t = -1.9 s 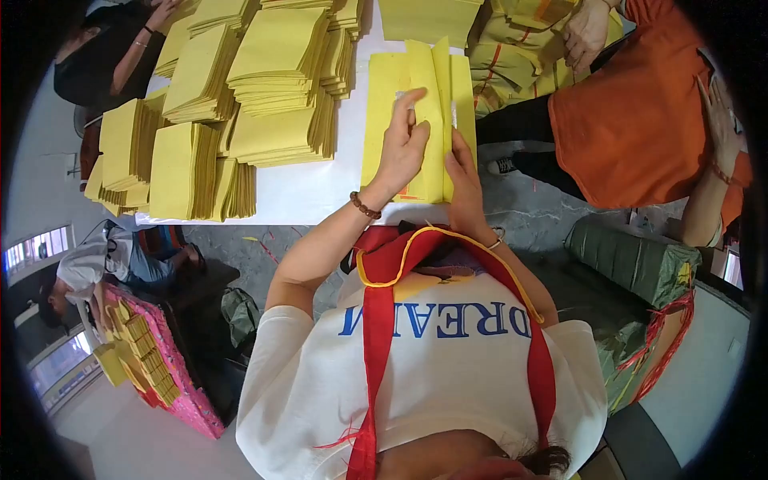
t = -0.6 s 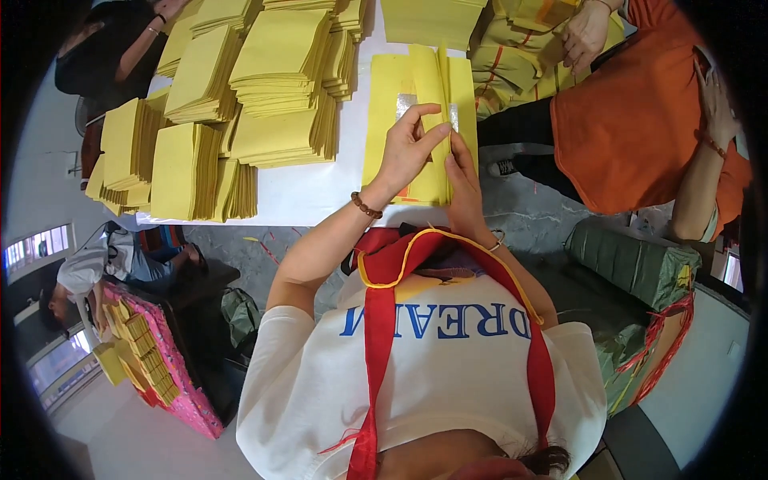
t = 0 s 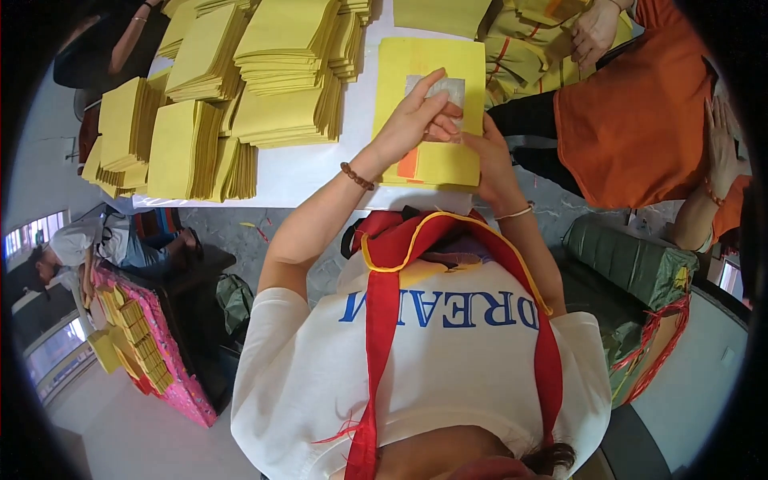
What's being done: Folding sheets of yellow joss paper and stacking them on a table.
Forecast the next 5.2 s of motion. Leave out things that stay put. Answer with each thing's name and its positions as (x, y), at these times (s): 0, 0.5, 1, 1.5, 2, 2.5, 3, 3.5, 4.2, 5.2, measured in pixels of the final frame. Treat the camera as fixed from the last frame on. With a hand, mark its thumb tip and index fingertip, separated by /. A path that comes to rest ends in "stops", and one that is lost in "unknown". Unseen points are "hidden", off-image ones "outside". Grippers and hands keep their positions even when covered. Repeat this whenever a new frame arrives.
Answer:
bunch of yellow joss paper sheets with silver foil: (432, 106) (452, 83) (460, 101) outside (427, 21) (437, 41) (434, 33) (425, 35) stops
left hand: (445, 96)/(439, 77) (392, 74)/(388, 59) (427, 120)/(424, 89) outside (401, 4)/outside (402, 37)/(423, 24) (399, 22)/(417, 2) (376, 109)/(367, 96) (384, 127)/(371, 104) (398, 163)/(391, 160)
right hand: (460, 133)/(459, 108) (497, 117)/(491, 90) (497, 136)/(495, 111) (515, 92)/(508, 71) (525, 128)/(520, 116) (507, 122)/(502, 110) (503, 128)/(498, 117) (499, 119)/(494, 107) (481, 133)/(489, 105) (458, 179)/(459, 166)

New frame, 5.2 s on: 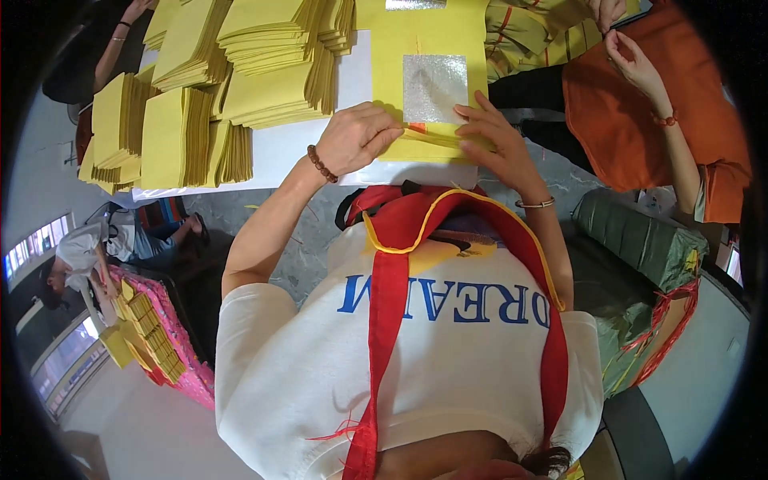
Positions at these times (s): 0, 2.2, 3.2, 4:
left hand: (396, 134)/(389, 131) (393, 118)/(395, 123) stops

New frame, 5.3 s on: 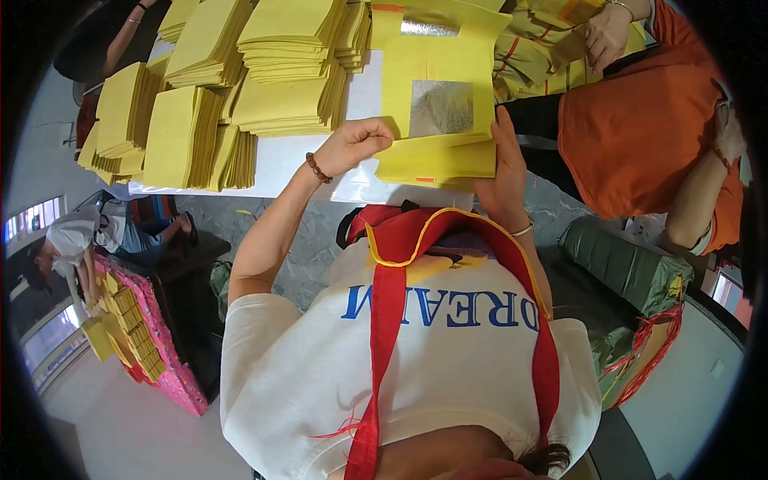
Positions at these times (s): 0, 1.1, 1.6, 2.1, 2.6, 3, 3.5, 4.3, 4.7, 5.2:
single yellow joss paper sheet: hidden hidden hidden hidden hidden hidden hidden (429, 100) (396, 88) (332, 111)
left hand: (386, 141)/(389, 147) (459, 102)/(448, 83) (442, 97)/(435, 72) (468, 109)/(451, 83) (445, 110)/(443, 92) (464, 110)/(452, 86) (458, 109)/(450, 94) (445, 109)/(454, 77) (390, 97)/(416, 64) (316, 154)/(344, 99)
right hand: (493, 126)/(493, 107) (462, 129)/(461, 103) (472, 126)/(467, 103) (460, 130)/(464, 105) (464, 130)/(464, 103) (460, 130)/(462, 105) (467, 129)/(471, 103) (469, 120)/(458, 107) stops

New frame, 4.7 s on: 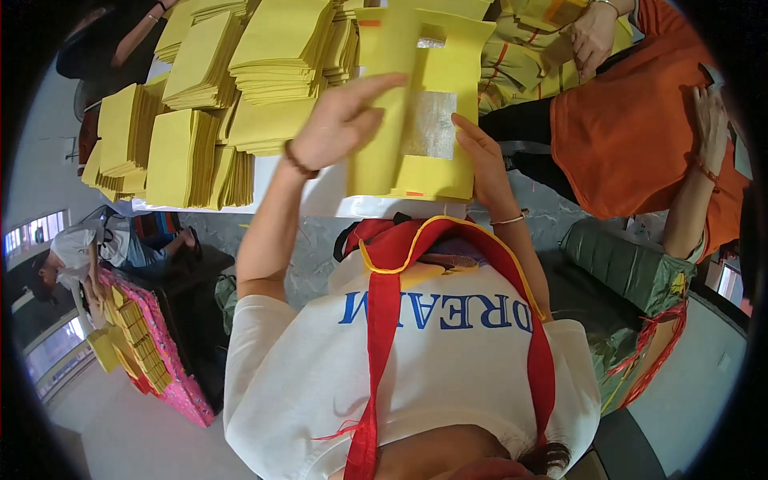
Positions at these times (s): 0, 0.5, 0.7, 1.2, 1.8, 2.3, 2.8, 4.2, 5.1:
single yellow joss paper sheet: (382, 106) (315, 132) (335, 139) (333, 126) (326, 122) stops
bunch of yellow joss paper sheets with silver foil: (432, 125) (432, 125) (432, 125) (432, 125) (416, 119) (411, 117) (409, 118) (398, 115) (405, 121)
left hand: (376, 115)/(400, 81) (308, 173)/(332, 120) (323, 155)/(346, 115) (316, 140)/(329, 93) (449, 121)/(432, 95) (448, 113)/(436, 88) (442, 115)/(439, 100) (442, 116)/(431, 94) (402, 16)/(402, 5)
right hand: (458, 133)/(450, 118) (457, 133)/(449, 118) (457, 132)/(449, 117) (457, 135)/(459, 111) (437, 146)/(447, 111) (423, 154)/(436, 109) (434, 142)/(445, 111) (452, 130)/(443, 115) (440, 139)/(443, 111)

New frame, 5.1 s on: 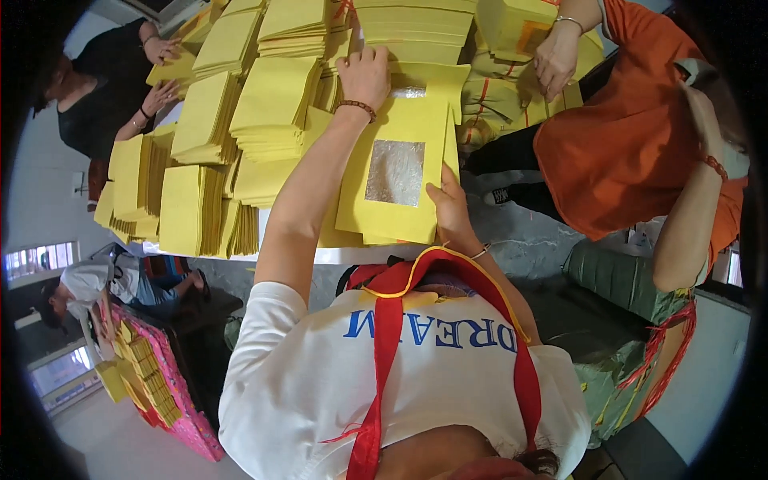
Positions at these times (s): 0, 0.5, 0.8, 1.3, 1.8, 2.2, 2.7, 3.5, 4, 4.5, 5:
bunch of yellow joss paper sheets with silver foil: (410, 84) (412, 88) (451, 46) (402, 160) (416, 168) (431, 142) (454, 151) (431, 144) (433, 130) (428, 192) (430, 186)
bunch of yellow joss paper sheets with silver foil: (395, 169) (396, 169) (400, 167) (457, 164) hidden hidden hidden hidden hidden hidden hidden
left hand: (383, 68)/(383, 56) (393, 82)/(394, 74) (388, 50)/(395, 38) (358, 155)/(359, 144) (371, 163)/(368, 149) (345, 158)/(354, 133) (375, 186)/(376, 168) (379, 163)/(379, 151) (406, 192)/(396, 154) (401, 225)/(407, 210) (390, 205)/(384, 205)
right hand: (426, 185)/(428, 157) (426, 184)/(425, 157) (431, 183)/(428, 157) (454, 183)/(444, 166) (447, 183)/(442, 164) (468, 174)/(467, 151) (506, 173)/(506, 146) (484, 157)/(482, 141) (466, 155)/(466, 134) (479, 189)/(474, 167) (462, 209)/(460, 196)

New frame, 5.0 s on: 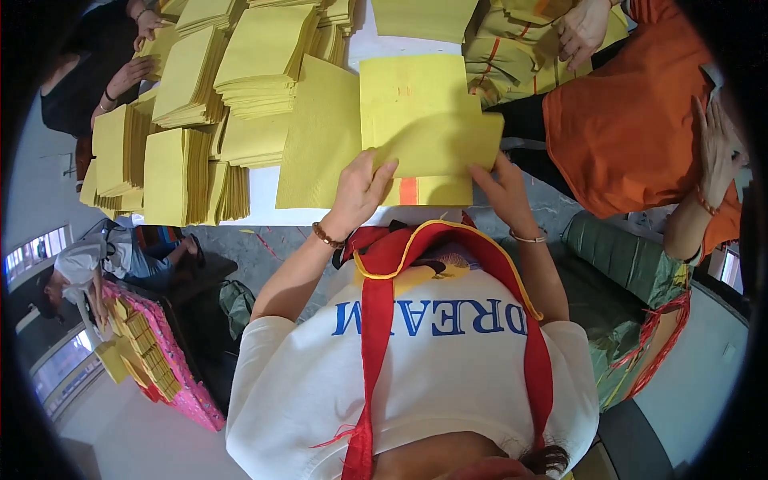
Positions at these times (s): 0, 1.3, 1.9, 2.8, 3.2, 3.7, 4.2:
bunch of yellow joss paper sheets with silver foil: (437, 144) (433, 136) (441, 141) (448, 151) (438, 133) (451, 136) (416, 117)
left hand: (393, 164)/(385, 163) (451, 156)/(450, 116) (456, 170)/(450, 117) (439, 176)/(442, 151) (434, 165)/(438, 141) (434, 169)/(446, 135) (365, 133)/(363, 105)
right hand: (470, 171)/(469, 156) (466, 150)/(474, 127) (471, 157)/(487, 137) (468, 153)/(488, 123) (482, 136)/(493, 117) (489, 132)/(513, 100) (470, 126)/(503, 82)

